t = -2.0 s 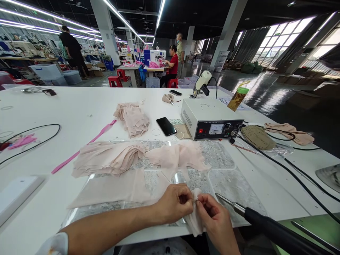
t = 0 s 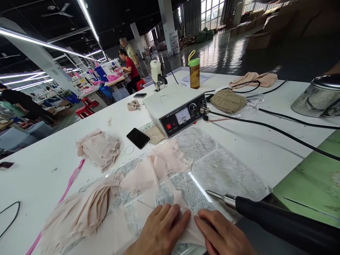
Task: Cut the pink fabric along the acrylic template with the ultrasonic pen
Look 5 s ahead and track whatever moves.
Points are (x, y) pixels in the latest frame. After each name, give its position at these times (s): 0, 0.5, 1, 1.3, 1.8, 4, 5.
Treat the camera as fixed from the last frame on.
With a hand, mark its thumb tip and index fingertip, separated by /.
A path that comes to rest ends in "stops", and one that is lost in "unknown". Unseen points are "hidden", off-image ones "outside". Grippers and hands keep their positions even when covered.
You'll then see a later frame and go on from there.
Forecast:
pale pink fabric piece: (190, 225) (193, 228) (194, 227) (193, 229) (193, 228) outside outside
black ultrasonic pen with metal tip: (274, 218) (274, 218) (253, 217) (240, 217) (239, 214) (243, 191) (243, 191)
left hand: (182, 230)/(190, 212) (184, 231)/(190, 213) (180, 231)/(189, 215) (180, 232)/(188, 215) (180, 233)/(188, 215) outside outside

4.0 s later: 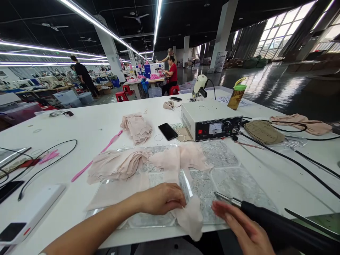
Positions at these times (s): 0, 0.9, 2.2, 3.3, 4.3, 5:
pale pink fabric piece: (190, 216) (154, 208) (119, 213) (127, 199) (128, 210) (128, 210)
flat pale pink fabric panel: (118, 191) (118, 191) (118, 191) (127, 193) (119, 214) (117, 213)
left hand: (184, 207)/(185, 214) (151, 202)/(148, 206) (103, 215)/(107, 217) (105, 204)/(116, 200) (116, 205)/(115, 209) (111, 204)/(113, 207)
right hand: (217, 211)/(206, 199) (174, 194)/(177, 195) (144, 198)/(143, 204) (155, 205)/(146, 209) (154, 194)/(157, 196) (153, 202)/(158, 204)

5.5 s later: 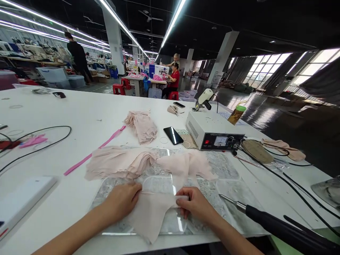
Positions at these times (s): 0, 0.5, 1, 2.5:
pale pink fabric piece: (153, 211) (154, 218) (153, 223) (153, 192)
flat pale pink fabric panel: (146, 208) (140, 212) (134, 212) (129, 193)
left hand: (134, 192)/(136, 198) (154, 200)/(158, 195) (165, 207)/(167, 202) (148, 209)/(152, 208)
right hand: (172, 196)/(172, 200) (175, 203)/(175, 204) (177, 204)/(175, 202) (180, 205)/(174, 207)

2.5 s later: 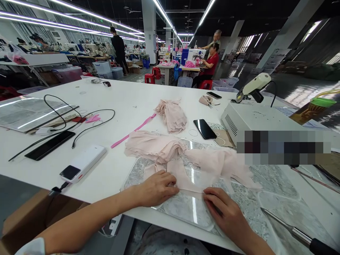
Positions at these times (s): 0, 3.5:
pale pink fabric piece: (181, 178) (169, 168)
left hand: (176, 192)/(178, 192) (180, 174)/(171, 144)
right hand: (209, 199)/(202, 199) (206, 142)/(207, 152)

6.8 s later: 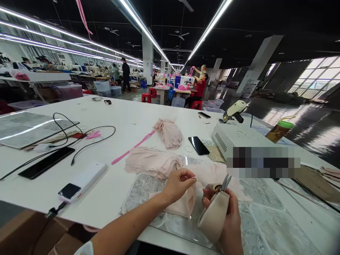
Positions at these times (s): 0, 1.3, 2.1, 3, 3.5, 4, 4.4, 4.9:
pale pink fabric piece: (183, 202) (166, 197) (177, 187) (177, 184) (183, 183) (183, 182) (184, 182) (180, 180)
scissors with beige wrapped handles: (217, 205) (207, 184) (197, 191) (202, 187) (203, 187) (199, 193) (192, 193) (192, 192)
left hand: (197, 180)/(195, 180) (190, 174)/(191, 180) (186, 166)/(188, 172) (189, 178)/(190, 173) (192, 176)/(191, 180) (188, 171)/(189, 174) (186, 169)/(186, 170) (185, 169)/(186, 171)
right hand: (203, 197)/(217, 187) (192, 187)/(204, 175) (189, 184)/(200, 178) (191, 185)/(202, 172) (193, 185)/(202, 173) (200, 203)/(200, 181) (196, 204)/(197, 183) (197, 204)/(195, 182)

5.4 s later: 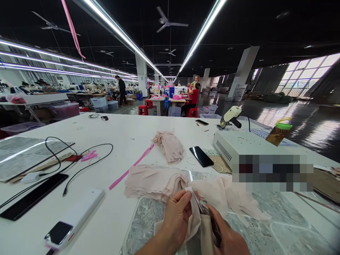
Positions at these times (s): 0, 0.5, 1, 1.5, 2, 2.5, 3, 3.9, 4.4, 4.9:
right hand: (213, 235)/(206, 205) (212, 232)/(205, 205) (215, 232)/(206, 206) (213, 230)/(206, 204) (213, 232)/(204, 204) (212, 232)/(205, 202) (210, 233)/(202, 202) stops

